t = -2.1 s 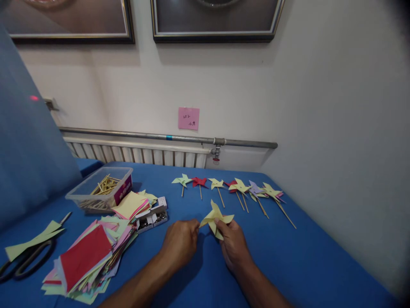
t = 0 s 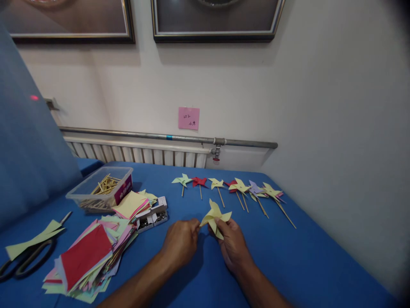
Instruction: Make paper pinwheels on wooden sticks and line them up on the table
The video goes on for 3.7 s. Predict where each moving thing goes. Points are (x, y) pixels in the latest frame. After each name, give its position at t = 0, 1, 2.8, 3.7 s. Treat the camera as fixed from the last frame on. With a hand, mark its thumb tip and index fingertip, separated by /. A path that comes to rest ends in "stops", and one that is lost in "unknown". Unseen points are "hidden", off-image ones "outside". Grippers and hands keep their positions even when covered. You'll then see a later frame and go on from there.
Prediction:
yellow paper pinwheel on a wooden stick: (215, 218) (216, 218) (191, 194) (202, 181)
left hand: (194, 229)/(198, 237) (194, 228)/(197, 237) (196, 209)/(191, 215) (206, 223)/(200, 226)
right hand: (213, 215)/(214, 215) (212, 215)/(214, 215) (183, 247)/(188, 245) (217, 213)/(218, 218)

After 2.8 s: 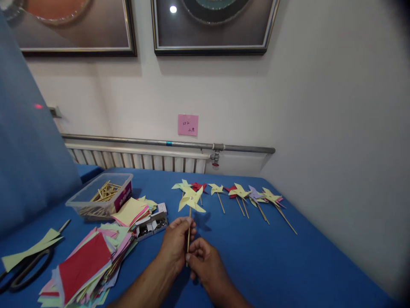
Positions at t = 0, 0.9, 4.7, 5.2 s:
yellow paper pinwheel on a wooden stick: (191, 200) (202, 187) (226, 189) (226, 189)
yellow paper square with diagonal cuts: (129, 211) (129, 211) (130, 209) (142, 204)
bright pink cut paper squares: hidden hidden (140, 211) (157, 195)
left hand: (195, 216)/(191, 221) (205, 229)/(200, 233) (127, 211)/(128, 217) (162, 206)/(162, 213)
right hand: (183, 255)/(188, 254) (217, 219)/(218, 224) (223, 223)/(219, 242) (206, 227)/(194, 233)

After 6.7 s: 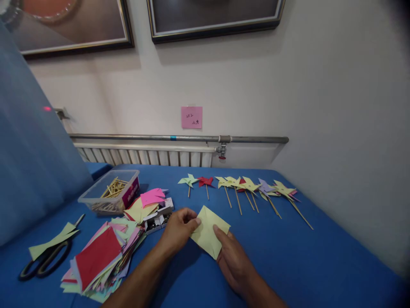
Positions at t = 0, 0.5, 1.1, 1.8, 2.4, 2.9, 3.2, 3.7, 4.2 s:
left hand: (199, 218)/(196, 220) (203, 218)/(196, 221) (200, 219)/(194, 223) (197, 220)/(197, 225) (200, 228)/(208, 232) (200, 229)/(209, 233) (201, 229)/(208, 235) (202, 228)/(205, 230) (208, 225)/(200, 231)
right hand: (208, 223)/(201, 217) (207, 224)/(203, 222) (205, 224)/(201, 227) (206, 224)/(202, 228) (208, 223)/(203, 226) stops

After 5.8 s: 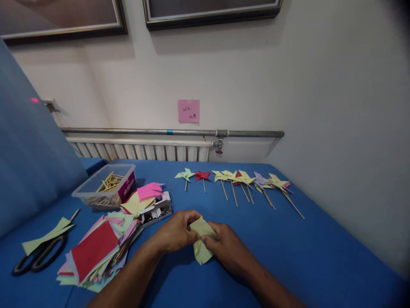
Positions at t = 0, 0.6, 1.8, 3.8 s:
yellow paper square with diagonal cuts: (202, 238) (197, 212) (205, 216) (205, 219)
left hand: (198, 238)/(203, 229) (198, 213)/(198, 203) (206, 218)/(197, 207) (207, 219)/(200, 215)

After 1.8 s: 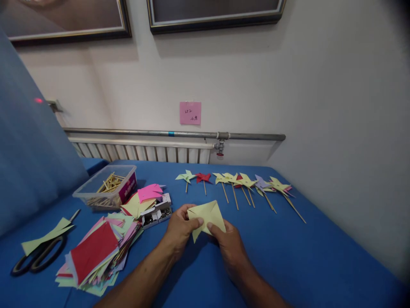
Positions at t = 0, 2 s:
left hand: (207, 221)/(198, 210) (208, 222)/(201, 218)

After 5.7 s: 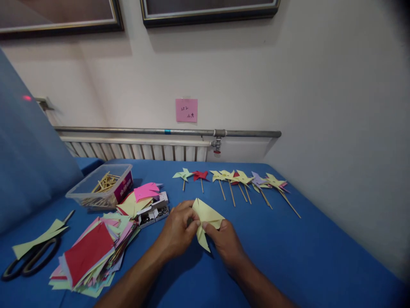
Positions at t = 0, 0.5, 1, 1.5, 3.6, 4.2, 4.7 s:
left hand: (197, 220)/(198, 226) (195, 222)/(196, 226) (195, 213)/(192, 207) (201, 224)/(200, 213) (199, 221)/(202, 227) (199, 221)/(202, 225) (203, 213)/(194, 222)

